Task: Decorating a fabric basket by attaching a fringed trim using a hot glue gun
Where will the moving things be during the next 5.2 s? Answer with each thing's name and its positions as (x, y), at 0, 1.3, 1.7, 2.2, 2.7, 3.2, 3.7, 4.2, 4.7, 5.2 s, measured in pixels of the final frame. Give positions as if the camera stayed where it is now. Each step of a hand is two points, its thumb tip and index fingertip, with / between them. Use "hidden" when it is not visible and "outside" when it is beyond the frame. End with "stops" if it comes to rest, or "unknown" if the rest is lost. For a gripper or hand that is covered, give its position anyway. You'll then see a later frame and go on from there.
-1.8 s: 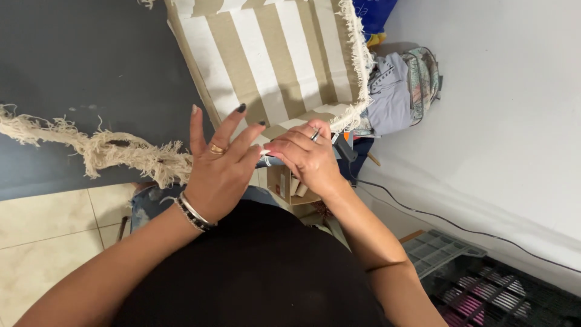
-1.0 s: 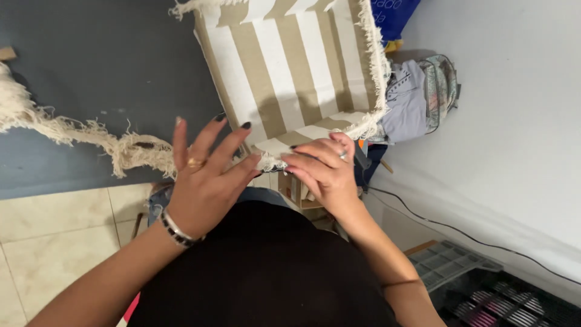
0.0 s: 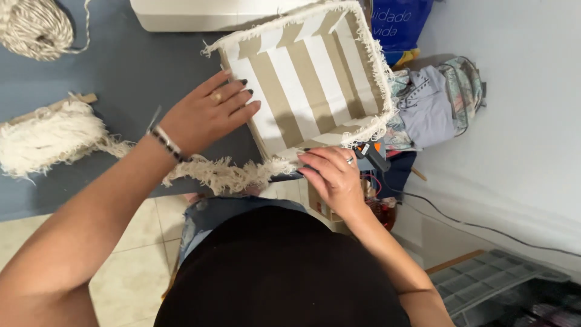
beige and white striped fabric basket: (304, 84) (287, 123) stops
cream fringed trim: (241, 174) (247, 190) (223, 197) (211, 170) (221, 148) (255, 168) (239, 203) (225, 201) (232, 197) (233, 203)
left hand: (248, 106)/(254, 104) (238, 196)/(249, 201) (197, 183)/(205, 176) (157, 139)/(157, 143) (28, 55)/(30, 45) (245, 179)/(253, 169) (225, 206)/(240, 189) (212, 198)/(210, 206) (223, 195)/(238, 189) (229, 197)/(233, 190)
right hand: (299, 170)/(300, 156) (269, 193)/(268, 188) (256, 210)/(262, 202) (265, 196)/(263, 194) (259, 199)/(261, 198) (269, 188)/(269, 191) (252, 206)/(270, 201) (241, 205)/(257, 196) (234, 206)/(247, 205) (247, 195)/(251, 192)

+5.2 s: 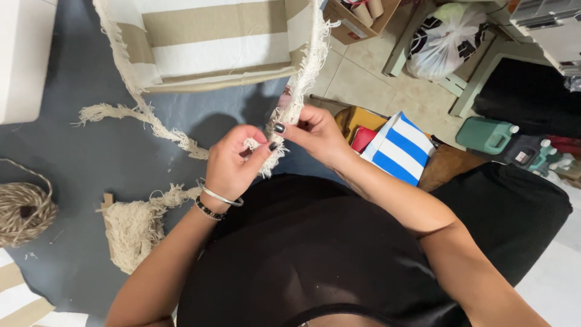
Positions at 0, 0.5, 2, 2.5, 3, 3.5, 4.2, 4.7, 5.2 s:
cream fringed trim: (274, 145) (266, 139) (270, 136) (265, 141) (257, 135) (252, 141) (221, 147) (235, 137) (285, 136)
left hand: (266, 143)/(262, 135) (246, 130)/(241, 123) (254, 145)/(254, 133) (253, 146)/(252, 136) (225, 112)/(234, 118) (196, 137)/(216, 156) (132, 173)/(122, 179) (142, 155)/(140, 145) (279, 133)/(284, 121)
right hand: (274, 128)/(275, 121) (302, 113)/(293, 113) (288, 130)/(284, 132) (321, 113)/(318, 103) (287, 138)/(289, 135) (300, 113)/(299, 110) (329, 115)/(326, 112) (324, 125)/(308, 129) (318, 141)/(322, 136)

